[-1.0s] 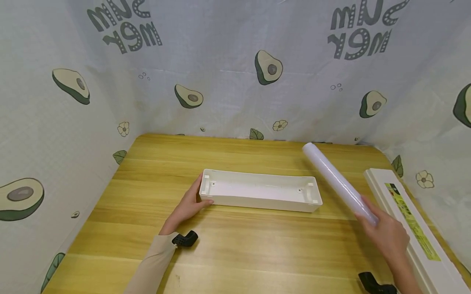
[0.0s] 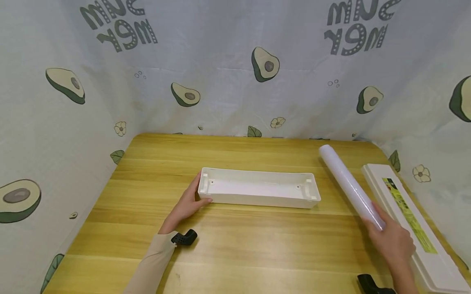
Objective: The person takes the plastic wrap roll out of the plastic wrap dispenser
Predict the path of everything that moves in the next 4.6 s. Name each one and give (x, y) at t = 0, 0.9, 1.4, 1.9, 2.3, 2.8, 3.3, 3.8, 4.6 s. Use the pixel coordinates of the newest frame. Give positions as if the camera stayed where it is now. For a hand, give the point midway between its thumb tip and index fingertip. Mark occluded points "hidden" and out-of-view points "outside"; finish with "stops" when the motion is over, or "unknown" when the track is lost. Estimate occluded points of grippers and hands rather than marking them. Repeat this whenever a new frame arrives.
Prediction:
plastic wrap roll: (352, 188) (360, 192) (363, 193) (365, 195) stops
right hand: (383, 210) (390, 215) (391, 216) (394, 220) (395, 222) (395, 222) (395, 223) (395, 222) (392, 217)

